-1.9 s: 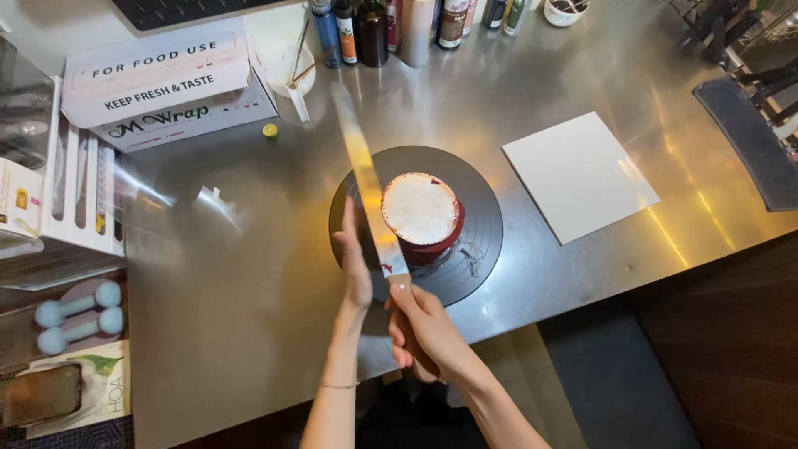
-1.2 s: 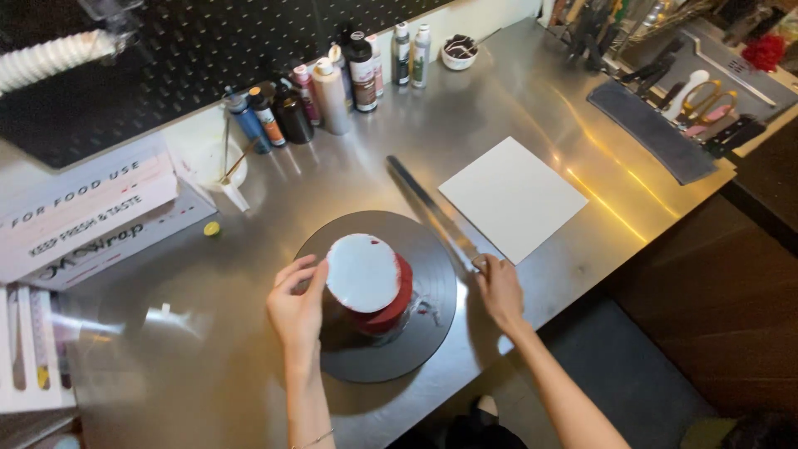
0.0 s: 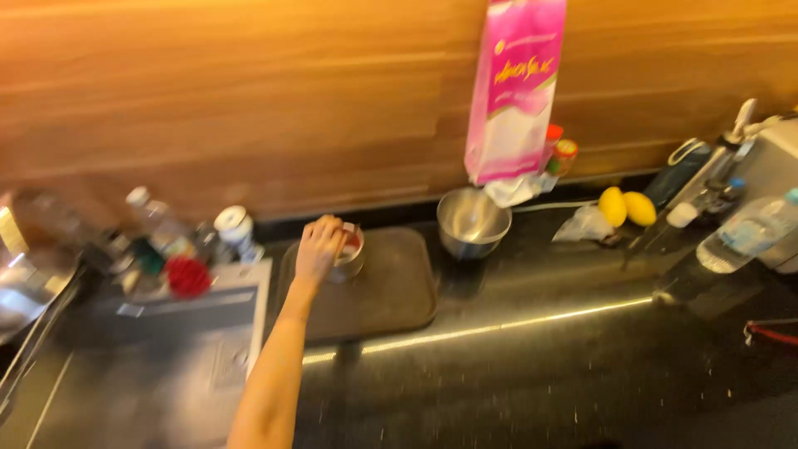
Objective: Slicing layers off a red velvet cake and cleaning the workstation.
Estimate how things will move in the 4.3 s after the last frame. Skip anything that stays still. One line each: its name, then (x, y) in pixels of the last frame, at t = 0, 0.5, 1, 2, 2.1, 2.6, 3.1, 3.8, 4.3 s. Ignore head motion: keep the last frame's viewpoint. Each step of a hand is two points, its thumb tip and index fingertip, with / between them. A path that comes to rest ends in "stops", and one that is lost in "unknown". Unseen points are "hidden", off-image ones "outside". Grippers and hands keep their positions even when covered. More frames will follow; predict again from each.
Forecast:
left hand: (346, 235)/(340, 226) (344, 251)/(332, 258) outside unknown

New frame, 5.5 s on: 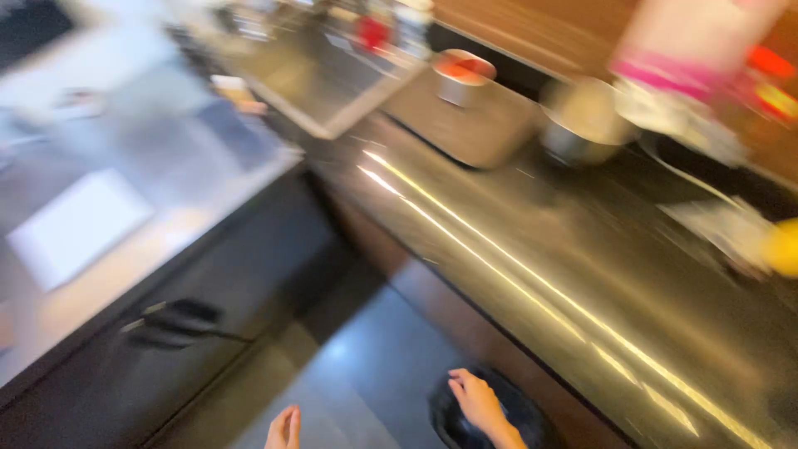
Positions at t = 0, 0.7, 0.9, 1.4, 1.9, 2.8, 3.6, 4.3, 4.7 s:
long knife with wooden handle: (26, 266) (26, 266) (26, 266) (26, 266) (29, 241) outside outside outside outside
left hand: (300, 406)/(296, 399) outside outside outside outside outside outside outside outside
right hand: (451, 384)/(452, 374) outside outside outside (23, 299)/(26, 284) outside outside outside outside

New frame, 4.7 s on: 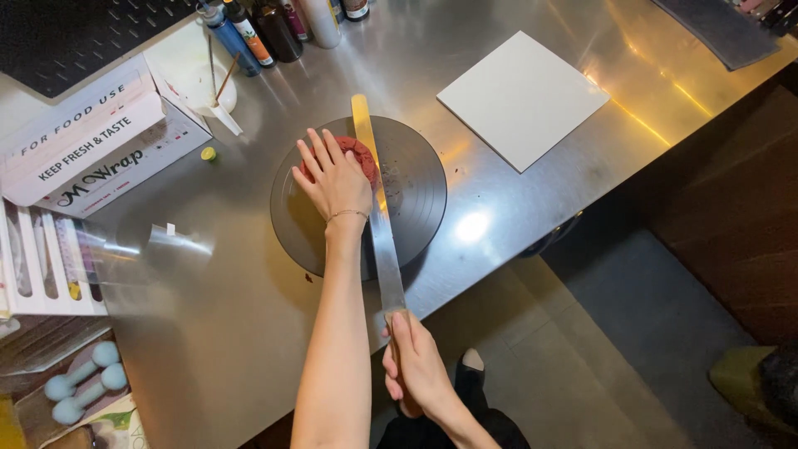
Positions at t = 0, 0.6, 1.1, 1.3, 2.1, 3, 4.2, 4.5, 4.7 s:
long knife with wooden handle: (385, 256) (382, 205) (379, 207) (385, 257) (381, 213) (400, 266) (380, 220) (379, 246) (390, 275)
red velvet cake: (353, 166) (356, 184) (360, 172) (360, 167) (362, 173) (350, 181) (350, 180) (353, 176) (353, 173)
left hand: (350, 153)/(324, 130) (360, 165)/(353, 129) (351, 154)/(327, 130) (347, 152)/(316, 133) (359, 156)/(347, 129) (339, 134)/(334, 106) (344, 167)/(345, 135) (339, 164)/(329, 135) (339, 161)/(327, 132)
right hand: (400, 309)/(386, 332) (402, 257)/(391, 281) (393, 264)/(383, 288) (399, 320)/(390, 342) (398, 285)/(384, 306) (430, 348)/(408, 354) (404, 285)/(390, 303) (395, 325)/(380, 335) (408, 354)/(392, 367)

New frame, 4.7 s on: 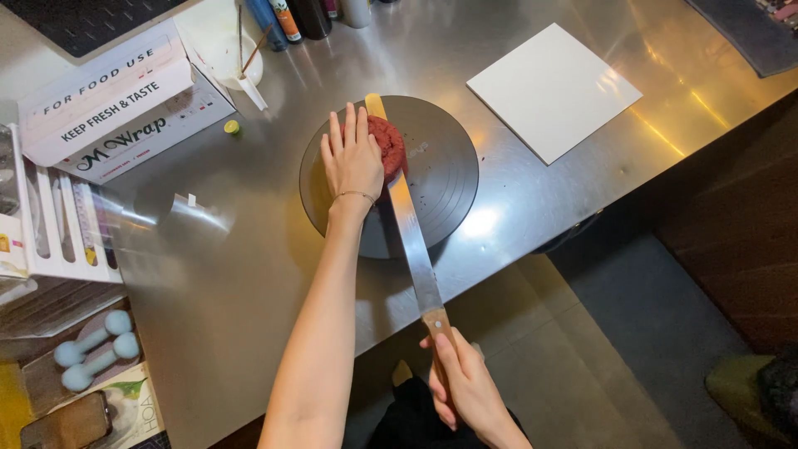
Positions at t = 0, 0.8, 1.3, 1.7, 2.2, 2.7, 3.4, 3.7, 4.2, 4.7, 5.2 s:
long knife with wooden handle: (418, 256) (406, 250) (400, 233) (400, 201) (403, 208) (395, 204) (396, 200) (393, 182) (399, 176) (395, 164) (388, 162)
red velvet cake: (382, 152) (368, 166) (370, 153) (372, 159) (373, 163) (374, 161) (378, 161) (378, 161) (382, 151) (382, 155) (375, 156)
left hand: (374, 137)/(364, 107) (357, 148)/(345, 131) (352, 145)/(328, 144) (369, 147)/(352, 129) (351, 144)/(339, 136) (357, 156)/(338, 148) (355, 152)/(337, 144) (362, 151)/(355, 139) (368, 154)/(344, 150) (374, 140)/(358, 131) (351, 138)/(333, 131)
right hand: (441, 332)/(421, 344) (431, 327)/(412, 330) (421, 309)/(400, 310) (426, 272)/(414, 285) (430, 280)/(414, 285) (407, 265)/(400, 276) (411, 259)/(399, 266) (403, 237)/(391, 240) (409, 224)/(400, 230) (401, 213)/(395, 224) (393, 215)/(390, 216)

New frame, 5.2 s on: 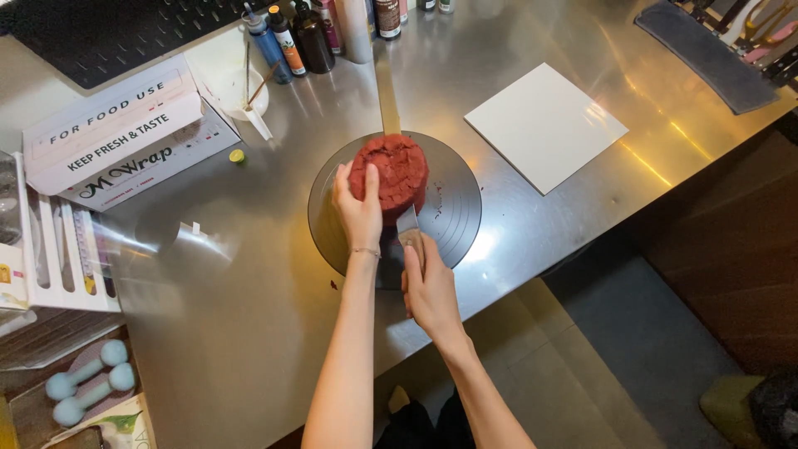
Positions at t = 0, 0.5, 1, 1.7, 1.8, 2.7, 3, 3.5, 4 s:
long knife with wooden handle: (403, 193) (467, 195) (432, 215) (430, 239) (429, 242) (438, 284) (438, 271) (429, 272) (431, 286)
red velvet cake: (393, 187) (393, 187) (393, 187) (392, 191) (392, 193) (392, 199) stops
cracked red cake slice: (388, 170) (259, 299) (270, 296) stops
left hand: (364, 169)/(346, 162) (244, 301)/(230, 304) (358, 168)/(337, 140) (386, 179)/(372, 156) (385, 179)/(369, 158) (374, 173)/(343, 168) (382, 188)/(370, 164) (379, 188)/(353, 177) (371, 180)/(339, 172)
right hand: (408, 245)/(403, 245) (470, 269)/(459, 268) (440, 286)/(428, 293) (437, 295)/(425, 298) (436, 299)/(424, 300) (464, 355)/(442, 360) (463, 334)/(443, 349) (445, 347)/(429, 363) (457, 360)/(435, 370)

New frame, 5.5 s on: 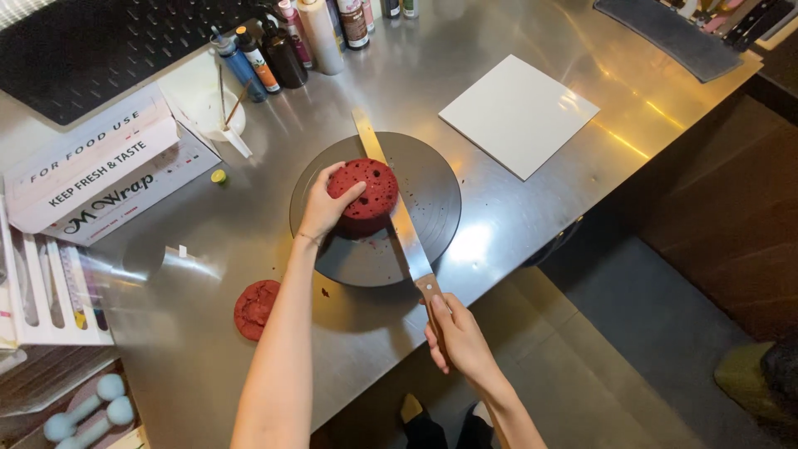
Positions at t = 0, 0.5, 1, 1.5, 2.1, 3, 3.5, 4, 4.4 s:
long knife with wooden handle: (407, 234) (422, 280) (405, 267) (403, 241) (401, 273) (404, 266) (382, 262) (394, 251) (390, 255)
left hand: (355, 181)/(338, 164) (362, 182)/(337, 169) (358, 181)/(327, 177) (357, 182)/(344, 166) (344, 180)/(327, 171) (342, 182)/(327, 172) (354, 198)/(328, 186) (349, 194)/(338, 181) (347, 197)/(330, 188)
right hand: (437, 298)/(421, 309) (450, 360)/(432, 365) (425, 343)/(411, 351) (425, 311)/(407, 319) (429, 352)/(403, 358) (436, 339)/(416, 346) (396, 330)/(381, 342) (421, 318)/(408, 326) (411, 333)/(397, 333)

